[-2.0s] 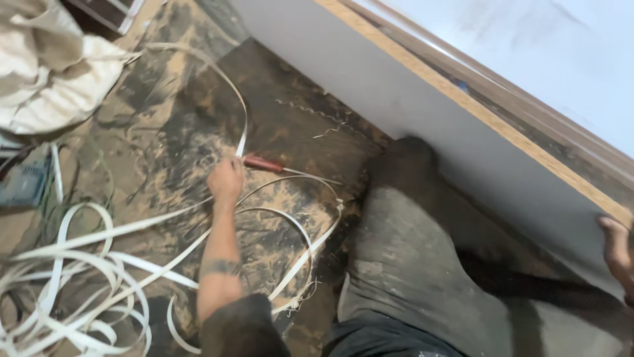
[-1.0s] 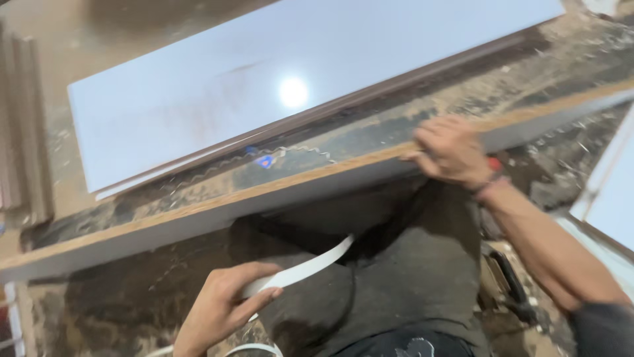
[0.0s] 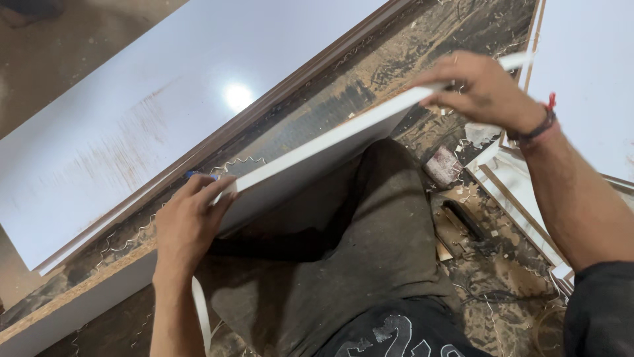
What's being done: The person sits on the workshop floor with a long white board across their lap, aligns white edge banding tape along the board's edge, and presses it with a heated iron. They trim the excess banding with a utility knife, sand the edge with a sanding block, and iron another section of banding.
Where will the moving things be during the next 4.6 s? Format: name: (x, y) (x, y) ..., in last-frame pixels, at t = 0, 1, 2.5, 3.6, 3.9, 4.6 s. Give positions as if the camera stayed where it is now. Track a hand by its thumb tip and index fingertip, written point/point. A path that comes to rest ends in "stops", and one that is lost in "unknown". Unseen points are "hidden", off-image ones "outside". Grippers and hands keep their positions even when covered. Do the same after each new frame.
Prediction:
white edge banding tape: (272, 169) (218, 198) (232, 184) (218, 189) (214, 190) (213, 188)
old electric iron: (458, 226) (458, 226) (457, 211) (395, 85) (373, 92) (382, 90)
left hand: (234, 195)/(230, 181) (160, 250)/(150, 219) (383, 100)/(383, 94) (351, 118)/(346, 115) (344, 125)/(333, 119) (331, 134)/(319, 125)
right hand: (424, 104)/(412, 92) (395, 110)/(383, 96) (466, 179)/(463, 183) (379, 32)/(395, 35) (362, 43)/(377, 38) (374, 34)/(387, 31)

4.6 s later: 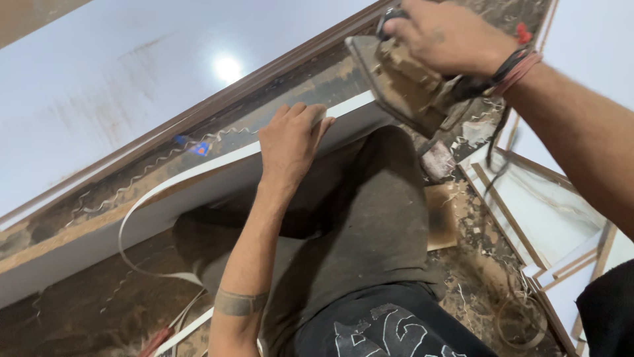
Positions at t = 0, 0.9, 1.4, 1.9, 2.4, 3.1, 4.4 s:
long white chipboard panel: (198, 193) (217, 182) (223, 181) (202, 189) (179, 197) stops
white edge banding tape: (203, 169) (234, 157) (231, 157) (211, 164) (178, 175) stops
old electric iron: (408, 81) (347, 96) (475, 50) (268, 148) (231, 163) (326, 107) (455, 47)
left hand: (333, 122)/(321, 112) (237, 165)/(224, 155) (235, 164)/(224, 154) (212, 173)/(199, 164) (179, 185)/(166, 175) (170, 189)/(159, 181) (141, 200)/(130, 192)
right hand: (390, 22)/(401, 21) (339, 43)/(348, 51) outside/(498, 11) (236, 96)/(259, 94) (194, 121)/(216, 113) (318, 58)/(331, 71) outside/(482, 18)

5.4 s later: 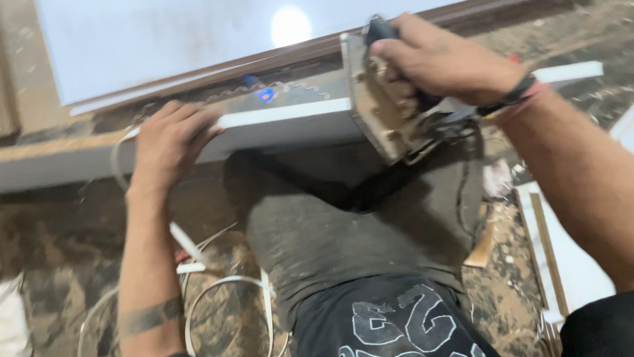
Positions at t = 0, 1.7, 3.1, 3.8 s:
long white chipboard panel: (248, 134) (229, 141) (223, 150) (219, 147)
white edge banding tape: (248, 118) (238, 122) (217, 137) (272, 130)
old electric iron: (391, 99) (483, 228) stops
left hand: (221, 130)/(216, 114) (188, 138)/(180, 127) (332, 91)/(310, 59) (287, 97)/(275, 83)

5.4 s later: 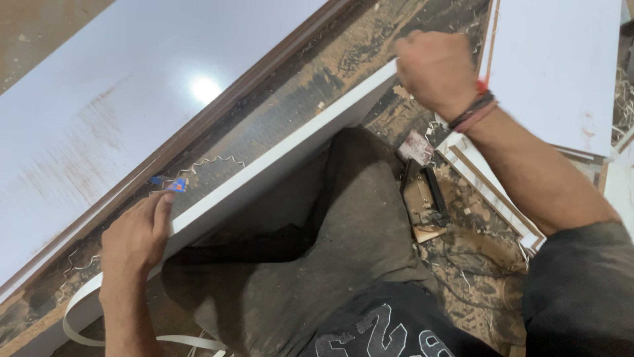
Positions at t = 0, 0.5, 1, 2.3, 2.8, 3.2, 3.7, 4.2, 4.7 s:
long white chipboard panel: (188, 230) (184, 217) (186, 218) (193, 228) (179, 237) (179, 237) (179, 237) (179, 237) (173, 239)
white edge banding tape: (188, 216) (205, 197) (210, 194) (197, 211) (175, 223) stops
slotted metal plane blade: hidden hidden hidden hidden hidden (389, 127) (426, 103) (310, 177) hidden
left hand: (166, 198)/(167, 195) (150, 194)/(157, 194) (147, 195)/(156, 195) (192, 184)/(178, 165) (256, 137)/(229, 115) (319, 163)/(293, 109) (383, 111)/(363, 59) (310, 194)/(298, 144) (190, 184)/(204, 167)
right hand: (403, 57)/(412, 58) (389, 55)/(387, 64) (371, 78)/(369, 85) (356, 204)/(358, 200) (356, 195)/(359, 192) (383, 135)/(386, 132) (411, 121)/(418, 113) (316, 197)/(315, 192) (419, 55)/(408, 61)

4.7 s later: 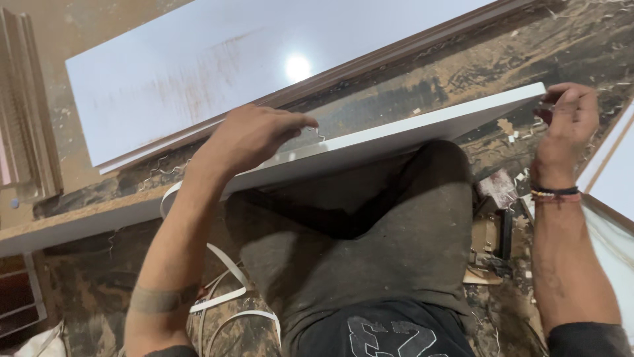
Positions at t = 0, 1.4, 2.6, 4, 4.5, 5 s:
long white chipboard panel: (253, 177) (277, 174) (294, 165) (286, 167) (284, 169) (249, 180)
white edge banding tape: (277, 159) (277, 159) (277, 159) (277, 159) (277, 159) (214, 180)
slotted metal plane blade: hidden (256, 105) (392, 67) (417, 45) (426, 245) (398, 280)
left hand: (298, 132)/(314, 122) (323, 134)/(324, 137) (458, 101)/(458, 99) (499, 44)/(519, 29) (427, 238)/(428, 232) (279, 189)/(269, 165)
right hand: (570, 91)/(551, 95) (543, 98)/(521, 99) (535, 104)/(513, 101) (505, 103)/(520, 83) (430, 244)/(417, 212) (359, 247)/(357, 227)

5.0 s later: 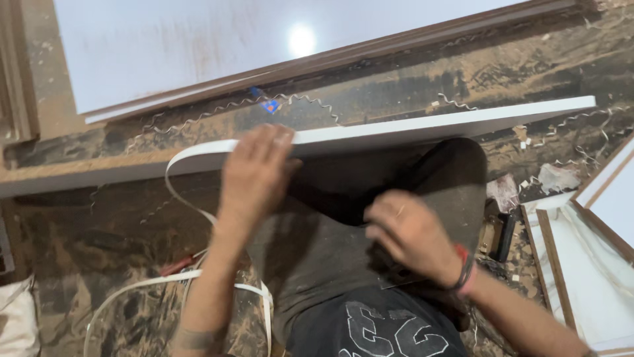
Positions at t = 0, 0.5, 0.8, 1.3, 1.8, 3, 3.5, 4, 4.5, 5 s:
long white chipboard panel: (267, 151) (276, 146) (372, 128) (350, 132) (351, 136) (430, 114) (427, 112) (385, 122) (325, 135) (349, 130)
white edge banding tape: (228, 146) (271, 134) (375, 111) (242, 134) (226, 136) (364, 112) (354, 115) (307, 120) (228, 138) (319, 116)
old electric iron: (497, 236) (497, 236) (497, 236) (497, 236) (497, 236) (505, 224) outside (474, 93) (371, 109) (606, 70)
slotted metal plane blade: (401, 273) (419, 269) stops
left hand: (293, 165)/(286, 138) (205, 155)/(187, 141) (345, 133)/(339, 118) (121, 170)/(129, 150) (20, 190)/outside (420, 105)/(413, 103) (422, 104)/(416, 104) (390, 111)/(382, 107) (311, 128)/(305, 123) (310, 125)/(303, 120)
right hand: (369, 235)/(371, 215) (333, 130)/(328, 115) (482, 108)/(483, 86) (499, 116)/(513, 100) (484, 122)/(497, 92) (512, 203)/(508, 213) (620, 22)/(617, 50) (452, 32)/(473, 39) (349, 63)/(371, 57) (614, 6)/(608, 29)

